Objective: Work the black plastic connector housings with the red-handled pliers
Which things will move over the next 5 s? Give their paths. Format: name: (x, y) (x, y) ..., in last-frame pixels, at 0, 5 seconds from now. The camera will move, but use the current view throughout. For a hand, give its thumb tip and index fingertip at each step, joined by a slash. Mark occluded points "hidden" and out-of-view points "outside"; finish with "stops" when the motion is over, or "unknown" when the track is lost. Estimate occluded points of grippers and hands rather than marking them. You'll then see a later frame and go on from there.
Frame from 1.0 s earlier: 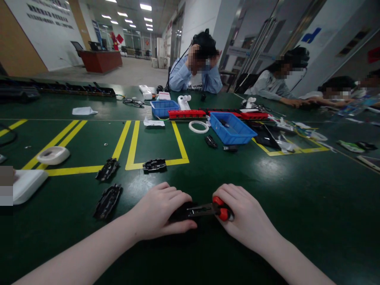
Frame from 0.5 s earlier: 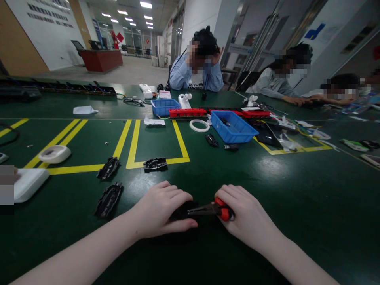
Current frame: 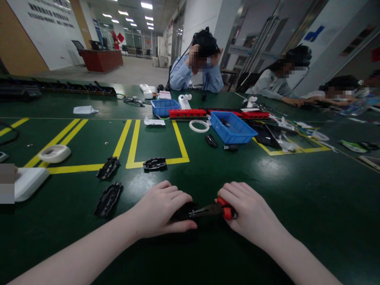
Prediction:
red-handled needle-nose pliers: (221, 209) (221, 188)
black plastic connector housing: (185, 213) (179, 201)

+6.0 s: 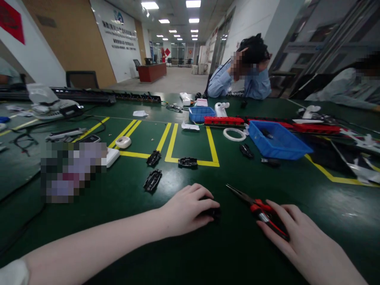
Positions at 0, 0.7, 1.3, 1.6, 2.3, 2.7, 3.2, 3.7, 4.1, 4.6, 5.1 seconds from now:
red-handled needle-nose pliers: (258, 209) (246, 203) (242, 215) (238, 215) (234, 218) (232, 218) (236, 218) (233, 217) (236, 219) (231, 217) (234, 216)
black plastic connector housing: (210, 211) (198, 193) (192, 191) stops
left hand: (211, 219)/(221, 206) (195, 194)/(200, 190) (198, 193)/(200, 189) (197, 193)/(203, 181) (198, 194)/(198, 192) (198, 195)/(198, 193) (198, 195)/(201, 194) stops
right hand: (261, 221)/(266, 204) (246, 208)/(247, 189) (248, 215)/(244, 191) (242, 215)/(239, 192) (237, 218)/(234, 194) (235, 221)/(234, 197) (240, 220)/(239, 198) (237, 218)/(235, 197) (240, 221)/(239, 197) (237, 221)/(237, 198) (242, 219)/(240, 197)

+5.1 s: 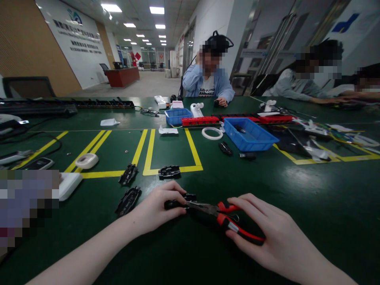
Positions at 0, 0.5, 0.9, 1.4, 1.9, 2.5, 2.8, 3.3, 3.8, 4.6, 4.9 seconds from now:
right hand: (232, 228)/(226, 202) (232, 227)/(227, 204) (231, 230)/(226, 204) (234, 230)/(230, 204) (232, 232)/(228, 205) (235, 234)/(230, 204) (232, 233)/(230, 205) (231, 234)/(230, 206) (232, 236)/(230, 205) (235, 232)/(225, 205) (235, 228)/(224, 204)

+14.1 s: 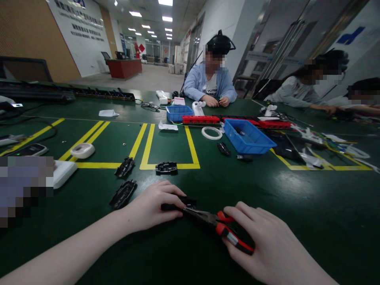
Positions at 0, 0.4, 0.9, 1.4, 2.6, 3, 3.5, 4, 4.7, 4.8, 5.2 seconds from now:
red-handled needle-nose pliers: (222, 223) (220, 223) (223, 224) (218, 227) (219, 223) (225, 213) (225, 213) (220, 216) (225, 224) (224, 223) (220, 225)
black plastic connector housing: (179, 205) (179, 205) (179, 205) (178, 206) (179, 205) (180, 205) (178, 204) (179, 208) (185, 223) (184, 222) (182, 226)
left hand: (180, 212)/(187, 210) (180, 213)/(186, 210) (180, 213)/(187, 210) (181, 213)/(186, 211) (181, 214)/(187, 210) (179, 210)/(186, 208) (180, 207)/(180, 209) (182, 216)/(185, 211) (185, 230)/(197, 212) (185, 231)/(198, 206) (189, 251)/(193, 217)
right hand: (232, 232)/(221, 211) (230, 233)/(220, 212) (231, 233)/(221, 211) (223, 242)/(215, 218) (229, 236)/(219, 213) (233, 224)/(224, 199) (232, 222)/(221, 202) (228, 218)/(215, 202) (230, 221)/(219, 211) (230, 222)/(219, 211) (214, 231)/(220, 215)

